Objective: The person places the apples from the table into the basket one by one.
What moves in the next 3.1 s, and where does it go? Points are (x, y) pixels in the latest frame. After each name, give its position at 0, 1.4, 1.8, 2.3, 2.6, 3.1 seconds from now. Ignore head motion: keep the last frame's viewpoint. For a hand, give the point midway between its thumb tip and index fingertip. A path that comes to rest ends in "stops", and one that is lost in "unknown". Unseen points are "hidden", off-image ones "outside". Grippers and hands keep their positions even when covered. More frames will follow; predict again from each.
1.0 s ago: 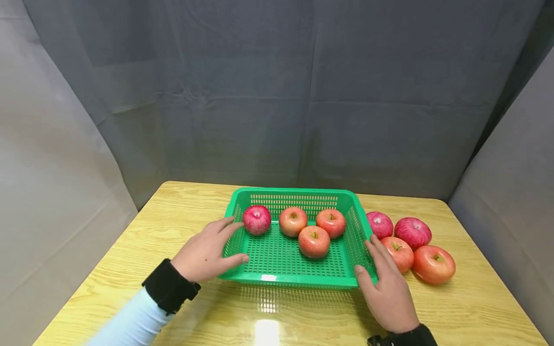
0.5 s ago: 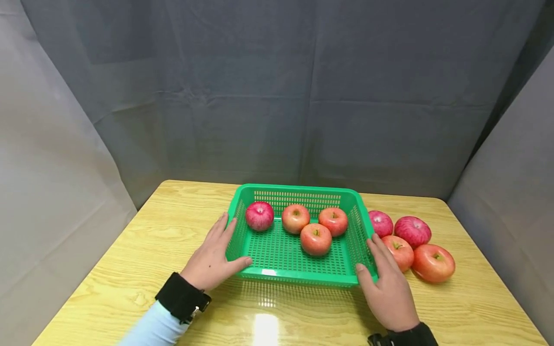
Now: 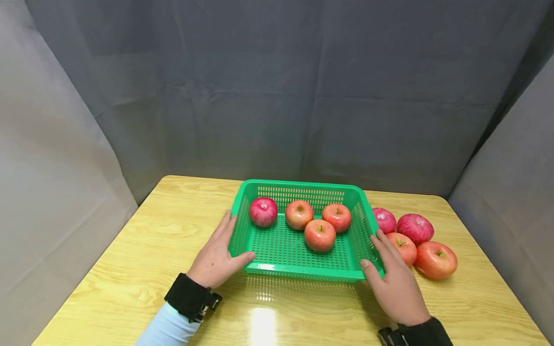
orange-red apple: (400, 251) (400, 250) (400, 249) (409, 228) (398, 214) (352, 201)
right hand: (372, 244) (396, 245) (396, 242) (407, 221) (398, 209) (354, 199)

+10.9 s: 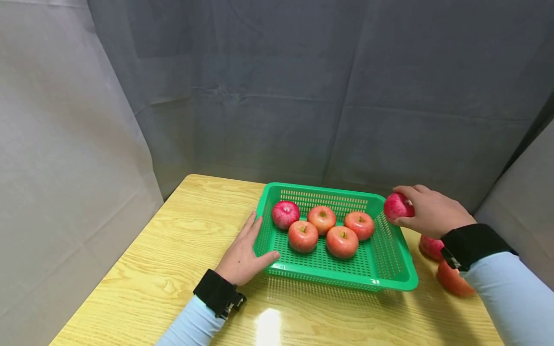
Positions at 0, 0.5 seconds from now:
dark red apple: (399, 209) (360, 212)
right hand: (397, 208) (362, 208)

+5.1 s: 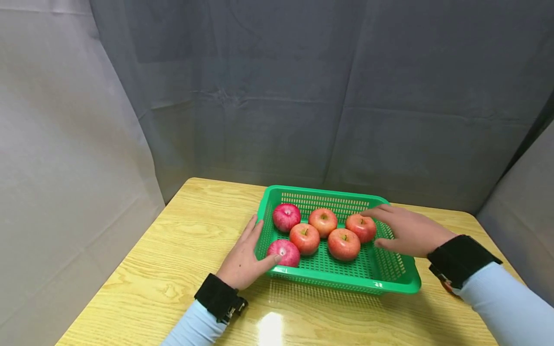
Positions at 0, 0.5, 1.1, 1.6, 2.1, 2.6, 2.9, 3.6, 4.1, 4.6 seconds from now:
large orange-red apple: (453, 286) (453, 286) (453, 286) (462, 277) (459, 278) (457, 278) (457, 278) (430, 245) (385, 239) (349, 241)

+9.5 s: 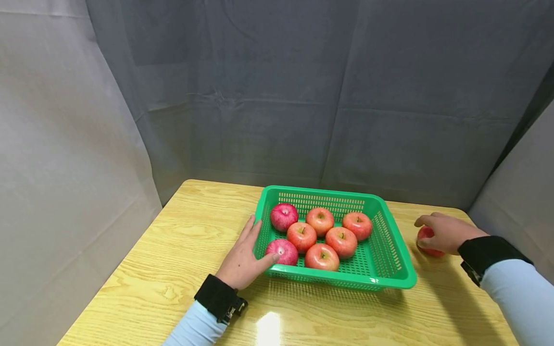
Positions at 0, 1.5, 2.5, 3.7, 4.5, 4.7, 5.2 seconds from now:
streaked dark red apple: (435, 240) (435, 238) (431, 249) (420, 232) (402, 230) (398, 233) (388, 243)
right hand: (419, 234) (429, 237) (422, 244) (412, 227) (394, 227) (391, 230) (380, 239)

